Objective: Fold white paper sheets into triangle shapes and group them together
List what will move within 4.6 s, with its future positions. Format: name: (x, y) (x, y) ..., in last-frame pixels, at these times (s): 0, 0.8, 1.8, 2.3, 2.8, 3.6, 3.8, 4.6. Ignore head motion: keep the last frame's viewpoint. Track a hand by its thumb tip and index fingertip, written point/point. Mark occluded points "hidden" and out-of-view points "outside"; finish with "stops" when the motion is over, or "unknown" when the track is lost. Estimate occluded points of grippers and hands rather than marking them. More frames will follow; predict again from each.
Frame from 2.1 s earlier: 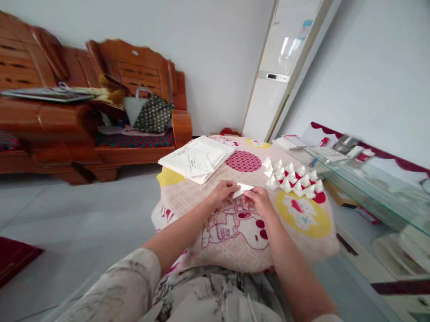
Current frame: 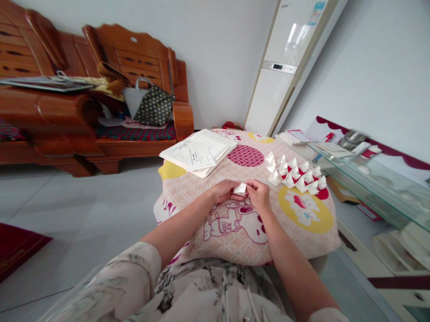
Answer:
left hand: (242, 183)/(246, 187) (246, 187)/(244, 194) (245, 186)/(242, 190) (243, 183)/(237, 187) (247, 184)/(238, 189) (244, 183)/(237, 188) (244, 182)/(236, 187) (245, 179)/(239, 189)
right hand: (247, 187)/(243, 184) (243, 188)/(244, 194) (247, 186)/(248, 191) (243, 186)/(244, 192) (241, 191)/(240, 195) (240, 190)/(241, 196) (238, 194)/(241, 198) (242, 188)/(246, 194)

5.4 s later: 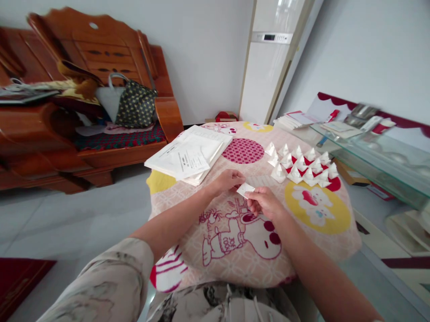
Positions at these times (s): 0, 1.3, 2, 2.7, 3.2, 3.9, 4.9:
left hand: (245, 182)/(244, 184) (239, 199)/(242, 199) (238, 191)/(236, 196) (237, 193)/(237, 193) (242, 190)/(239, 193) (246, 186)/(240, 189) (246, 193)/(246, 192)
right hand: (243, 194)/(249, 199) (249, 198)/(250, 205) (249, 192)/(252, 198) (248, 192)/(252, 196) (250, 187)/(254, 193) stops

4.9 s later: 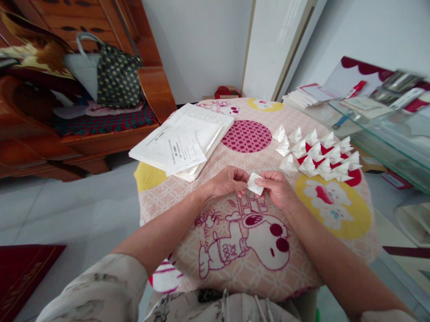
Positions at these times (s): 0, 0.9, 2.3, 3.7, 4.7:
small folded white paper: (255, 183) (252, 181) (246, 191) (246, 190) (249, 191)
left hand: (250, 190)/(250, 189) (245, 181)/(246, 182) (241, 196)/(241, 200) (240, 188)/(237, 189) (250, 192)/(246, 191)
right hand: (254, 181)/(258, 188) (252, 183)/(258, 190) (251, 196)/(255, 207) (250, 189)/(254, 192) (253, 194)/(260, 198)

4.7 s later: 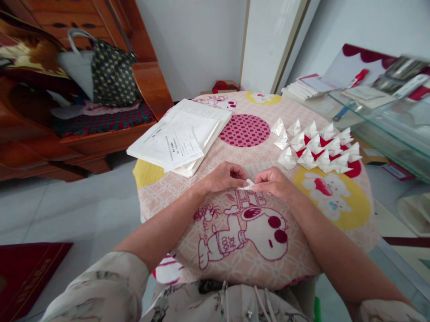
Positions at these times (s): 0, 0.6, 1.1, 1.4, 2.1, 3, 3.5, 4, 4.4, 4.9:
left hand: (248, 186)/(244, 185) (247, 178)/(240, 181) (247, 179)/(241, 182) (250, 183)/(243, 186) (252, 178)/(244, 184) (246, 200)/(240, 200) (251, 188)/(246, 191) (248, 188)/(246, 190) (255, 186)/(246, 188) (251, 180)/(240, 187)

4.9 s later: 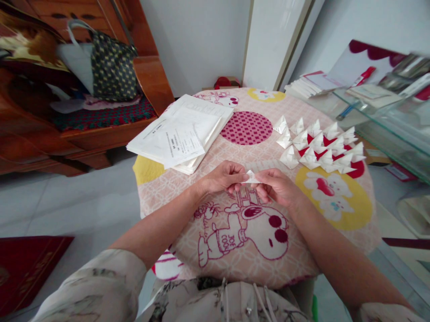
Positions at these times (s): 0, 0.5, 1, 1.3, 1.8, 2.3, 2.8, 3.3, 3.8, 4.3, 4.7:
left hand: (253, 178)/(242, 185) (249, 165)/(247, 177) (251, 171)/(247, 174) (251, 175)/(247, 175) (250, 173)/(246, 178) (250, 172)/(246, 179) (245, 174)/(245, 171) (245, 176)/(245, 177) (246, 177)/(245, 179) (247, 177)/(249, 178) (239, 172)/(241, 175)
right hand: (254, 179)/(253, 190) (251, 177)/(258, 189) (252, 175)/(246, 173) (249, 177)/(245, 171) (251, 177)/(248, 173) (252, 178)/(247, 168) (255, 175)/(253, 168) (253, 173)/(251, 176) (251, 175)/(251, 179) (253, 175)/(253, 179) (262, 175)/(257, 176)

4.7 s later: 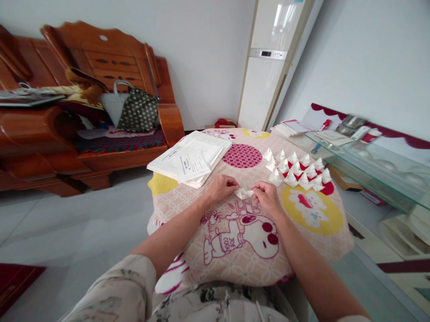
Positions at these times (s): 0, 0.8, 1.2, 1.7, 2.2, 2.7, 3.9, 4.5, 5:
right hand: (255, 190)/(251, 191) (248, 192)/(248, 192) (248, 191)/(246, 194) (247, 191)/(246, 195) (245, 193)/(244, 197) (247, 193)/(246, 197) (249, 186)/(246, 189) (248, 191)/(246, 186) (248, 191)/(247, 188)

